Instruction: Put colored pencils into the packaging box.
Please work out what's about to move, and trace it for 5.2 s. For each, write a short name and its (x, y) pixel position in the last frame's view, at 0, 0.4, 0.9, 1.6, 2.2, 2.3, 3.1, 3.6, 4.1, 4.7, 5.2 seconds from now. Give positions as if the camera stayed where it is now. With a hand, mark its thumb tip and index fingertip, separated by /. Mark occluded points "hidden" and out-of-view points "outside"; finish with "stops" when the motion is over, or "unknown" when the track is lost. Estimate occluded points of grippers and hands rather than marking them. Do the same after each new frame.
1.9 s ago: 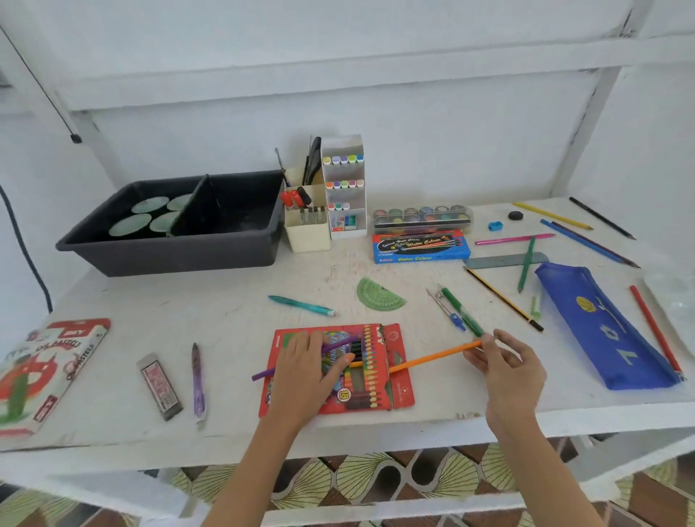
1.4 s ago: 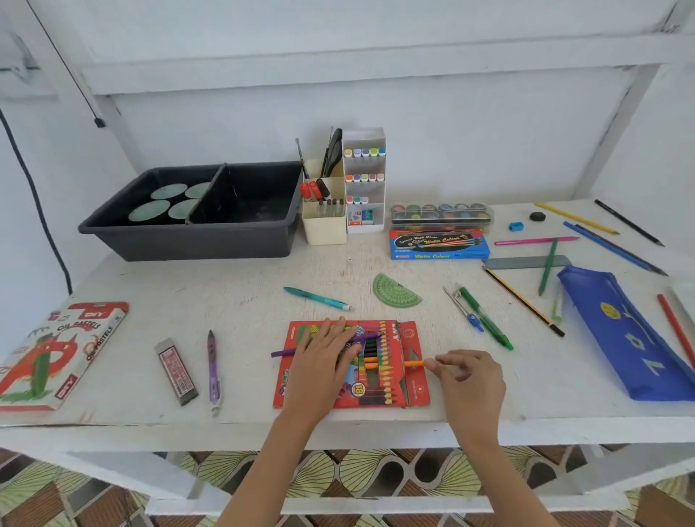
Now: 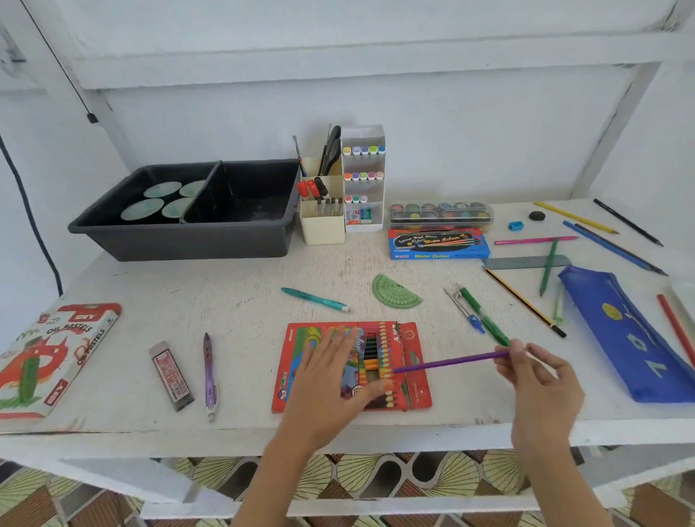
red colored pencil: (679, 331) (679, 331) (679, 331) (679, 331) (679, 331) (679, 331) (689, 329) (632, 266) (500, 328) (448, 364) (423, 367)
green colored pencil: (549, 266) (549, 266) (549, 266) (549, 266) (549, 266) (549, 266) (556, 262) (532, 206) (357, 263) (297, 352) (295, 351)
left hand: (382, 381)/(355, 323) (382, 403)/(348, 331) (382, 403)/(350, 332) (376, 367)/(357, 335) (478, 313)/(479, 306) (499, 303)/(501, 299) (544, 275)/(540, 276) (522, 210)/(519, 205) (379, 245)/(394, 214) (346, 348)/(357, 326) (353, 344)/(358, 324)
right hand: (519, 341)/(530, 340) (489, 352)/(500, 354) (409, 368)/(415, 367) (407, 367)/(395, 360) (535, 342)/(513, 326) (567, 333)/(543, 317) outside (651, 272)/(648, 273) (541, 305)/(564, 296) (480, 352)/(492, 346) (420, 362)/(437, 361)

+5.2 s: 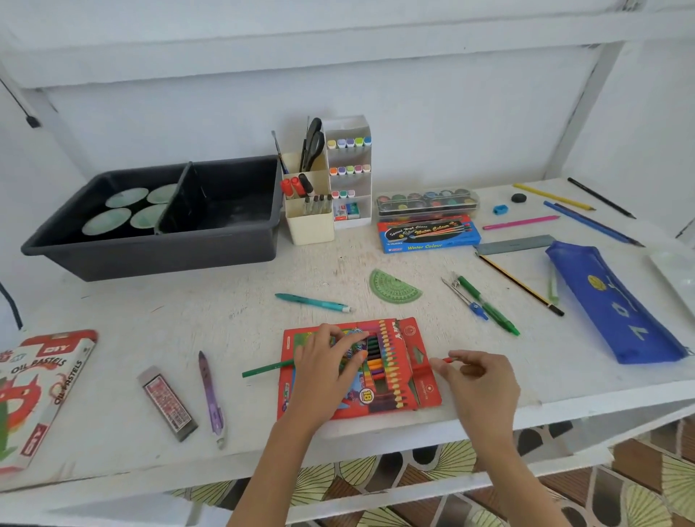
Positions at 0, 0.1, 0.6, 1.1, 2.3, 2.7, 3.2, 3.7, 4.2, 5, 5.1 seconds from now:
green colored pencil: (301, 361) (300, 361) (302, 361) (384, 365) (468, 370) (418, 381) hidden hidden hidden hidden hidden
left hand: (361, 347)/(363, 325) (361, 346)/(363, 325) (350, 344)/(360, 324) (418, 357)/(428, 313) (396, 409)/(346, 331) (397, 411)/(344, 333) (391, 408)/(343, 334) (432, 310)/(427, 293) (535, 225)/(536, 217) (555, 206)/(553, 202) (560, 202)/(556, 197)
right hand: (431, 357)/(447, 354) (411, 362)/(429, 359) (410, 377)/(400, 370) (444, 348)/(447, 338) (518, 357)/(522, 350) (423, 373)/(430, 377) (405, 382)/(396, 379) (466, 311)/(452, 319) (597, 220)/(586, 236) (619, 225)/(609, 232) (616, 228)/(609, 234)

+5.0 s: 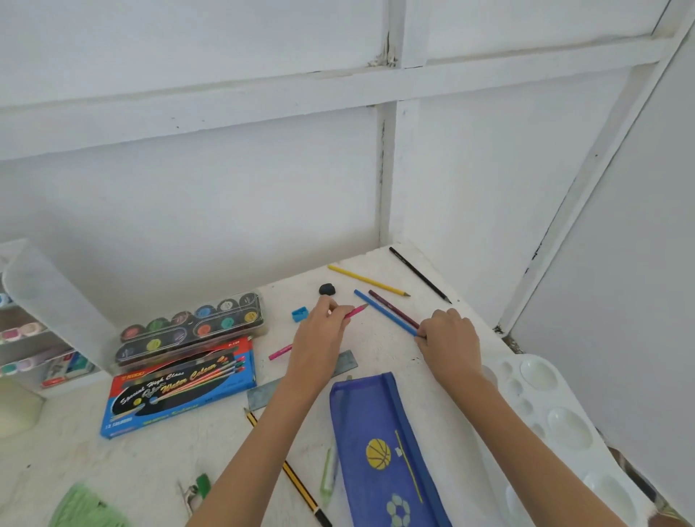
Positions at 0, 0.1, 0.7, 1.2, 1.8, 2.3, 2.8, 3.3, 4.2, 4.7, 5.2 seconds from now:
blue colored pencil: (388, 314) (386, 319) (216, 393) outside outside hidden hidden hidden hidden hidden hidden
pink colored pencil: (318, 331) (320, 334) (132, 428) outside outside outside outside outside hidden hidden hidden
left hand: (345, 317)/(348, 306) (342, 318)/(344, 305) (141, 426)/(175, 387) outside outside outside outside outside outside outside outside
right hand: (424, 325)/(419, 330) (422, 330)/(420, 333) (268, 400)/(269, 385) outside outside outside outside outside outside outside outside

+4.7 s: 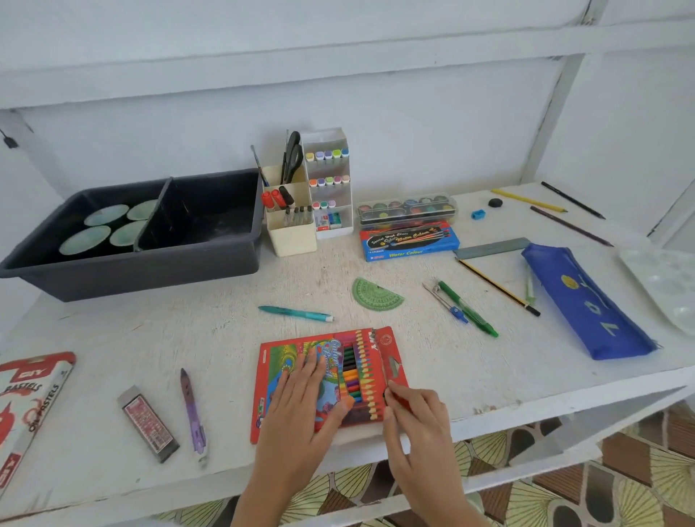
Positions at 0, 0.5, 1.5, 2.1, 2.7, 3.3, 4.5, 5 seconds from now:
yellow colored pencil: (528, 200) (528, 200) (528, 200) (535, 198) (504, 224) (437, 347) (441, 386) (400, 397)
maroon colored pencil: (571, 226) (571, 226) (570, 227) (520, 194) (439, 224) (302, 358) (300, 380) (300, 382)
left hand: (346, 401)/(319, 348) (445, 288)/(439, 285) (573, 242)/(579, 237) (534, 192)/(526, 192) (451, 224)/(448, 218) (332, 407)/(331, 358) (327, 367)/(321, 351) (324, 361)/(320, 345)
right hand: (383, 407)/(379, 395) (462, 296)/(444, 294) (609, 205)/(599, 208) (562, 205)/(561, 207) (545, 176)/(543, 175) (467, 305)/(469, 296) (484, 361)/(493, 357) (413, 382)/(429, 381)

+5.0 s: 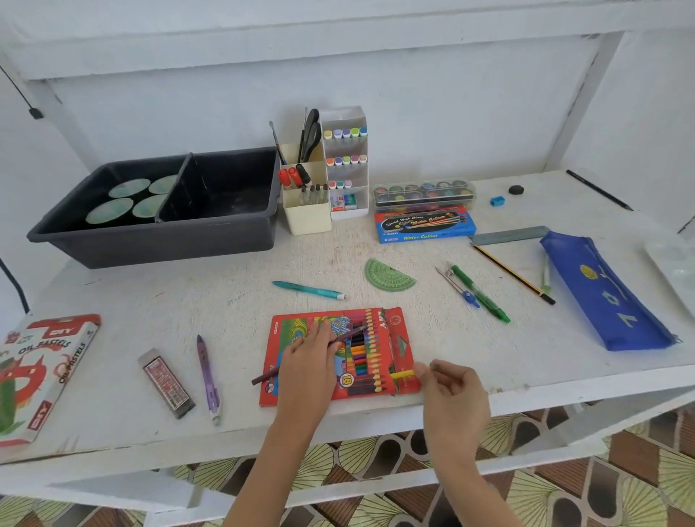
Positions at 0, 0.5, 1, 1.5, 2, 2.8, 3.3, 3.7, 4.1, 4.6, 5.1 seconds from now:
maroon colored pencil: (309, 354) (321, 353) (453, 362) (426, 374) (407, 375) hidden hidden hidden hidden hidden hidden
black colored pencil: (599, 190) (599, 190) (599, 190) (599, 190) (599, 190) (599, 190) (599, 190) (599, 190) (602, 190) (606, 178) (615, 179)
left hand: (334, 336)/(330, 321) (351, 352)/(351, 342) (392, 383)/(356, 321) (376, 394)/(334, 327) (376, 392)/(335, 325) (377, 342)/(355, 325) (567, 247)/(556, 238) (603, 214)/(593, 202) (599, 215)/(585, 198) (599, 215)/(584, 199) (592, 193)/(593, 187)
right hand: (420, 360)/(436, 360) (420, 356)/(422, 340) (491, 345)/(512, 329) (451, 362)/(471, 355) (438, 387)/(438, 361) (430, 393)/(415, 355) (611, 302)/(598, 277) (680, 227)/(659, 218) (633, 203)/(630, 202) (634, 179)/(633, 185) (690, 148)/(677, 154)

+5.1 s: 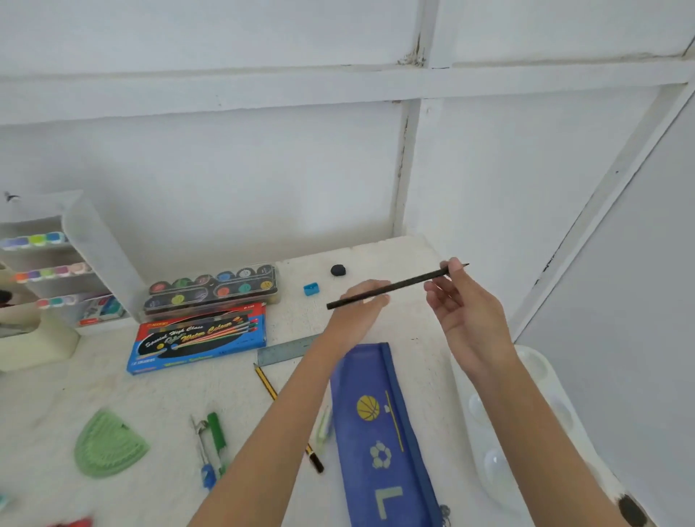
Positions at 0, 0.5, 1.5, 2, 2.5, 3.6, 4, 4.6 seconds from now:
black colored pencil: (396, 286) (219, 425) outside outside outside outside outside hidden
left hand: (386, 295)/(391, 283) (142, 457)/(164, 426) outside outside outside outside outside outside
right hand: (452, 261)/(440, 268) (230, 392)/(227, 386) outside outside/(189, 526) outside/(194, 525) outside outside outside

